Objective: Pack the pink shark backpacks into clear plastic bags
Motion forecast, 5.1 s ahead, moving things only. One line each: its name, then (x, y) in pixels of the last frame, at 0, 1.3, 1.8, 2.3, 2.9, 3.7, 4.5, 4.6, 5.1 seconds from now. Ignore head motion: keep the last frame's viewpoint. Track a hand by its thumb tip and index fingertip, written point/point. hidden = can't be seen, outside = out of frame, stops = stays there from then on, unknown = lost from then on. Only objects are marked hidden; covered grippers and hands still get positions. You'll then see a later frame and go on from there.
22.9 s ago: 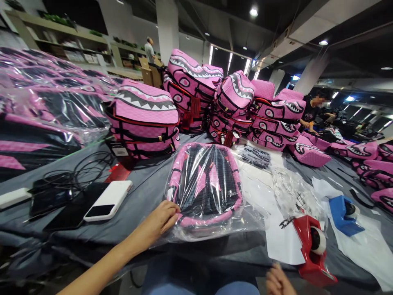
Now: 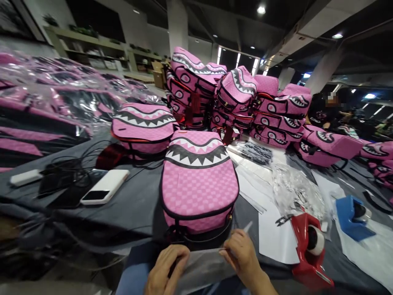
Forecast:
pink shark backpack: (200, 180) (200, 180) (200, 180) (200, 180) (196, 179) (189, 168) (190, 176) (193, 177) (193, 178)
translucent white wrapping sheet: (206, 266) (217, 246) (218, 235) (207, 242) (204, 241) (198, 199) (193, 227) (193, 226) (195, 234)
left hand: (185, 259)/(189, 254) (194, 248)/(201, 248) unknown
right hand: (221, 250)/(223, 251) (243, 223)/(242, 228) (241, 212)/(241, 214) (221, 236)/(223, 234) (217, 236)/(224, 228) (225, 192)/(226, 199) (212, 229)/(210, 227) (213, 225)/(208, 228) (209, 229)/(207, 223)

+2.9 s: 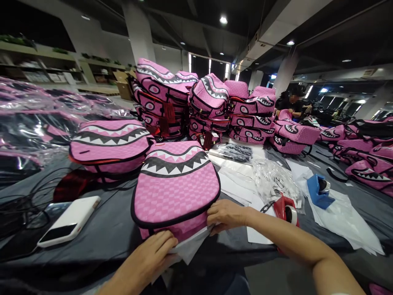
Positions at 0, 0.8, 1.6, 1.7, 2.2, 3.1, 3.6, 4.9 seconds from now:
pink shark backpack: (176, 187) (164, 177) (169, 185) (172, 186) stops
translucent white wrapping sheet: (192, 243) (176, 204) (178, 233) (179, 232) (183, 241) (182, 248) (178, 247) (198, 239)
left hand: (174, 249)/(178, 245) (147, 218)/(156, 216) (147, 244)/(164, 238) (149, 245)/(163, 240) (164, 247)/(167, 235) (164, 255)/(169, 263) (155, 254)/(160, 263) unknown
right hand: (205, 235)/(211, 227) (200, 192)/(203, 198) (198, 230)/(196, 229) (199, 227)/(195, 231) (198, 232)/(195, 227) (199, 231)/(199, 235) (196, 228)/(196, 229) (209, 219)/(209, 229)

